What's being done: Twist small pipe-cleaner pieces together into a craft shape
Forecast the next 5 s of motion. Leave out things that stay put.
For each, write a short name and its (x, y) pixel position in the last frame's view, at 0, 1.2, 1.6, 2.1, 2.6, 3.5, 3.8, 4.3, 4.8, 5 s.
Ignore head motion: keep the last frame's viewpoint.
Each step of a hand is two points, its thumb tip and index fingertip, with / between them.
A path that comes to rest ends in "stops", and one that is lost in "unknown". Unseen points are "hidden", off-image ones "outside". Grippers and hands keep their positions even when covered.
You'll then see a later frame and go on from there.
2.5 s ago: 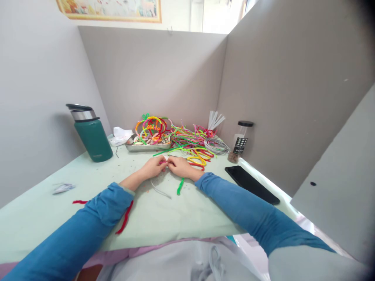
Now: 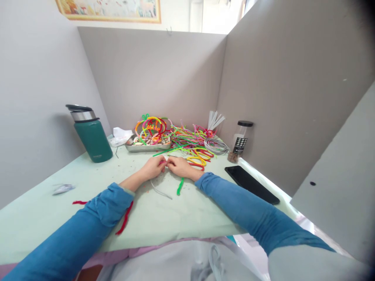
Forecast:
left hand: (166, 164)/(165, 167) (166, 164)/(166, 166) (164, 165)/(166, 166) (166, 164)/(166, 167) (167, 162)/(164, 168) (168, 163)/(165, 166) (166, 160)/(163, 159) (165, 161)/(167, 163) stops

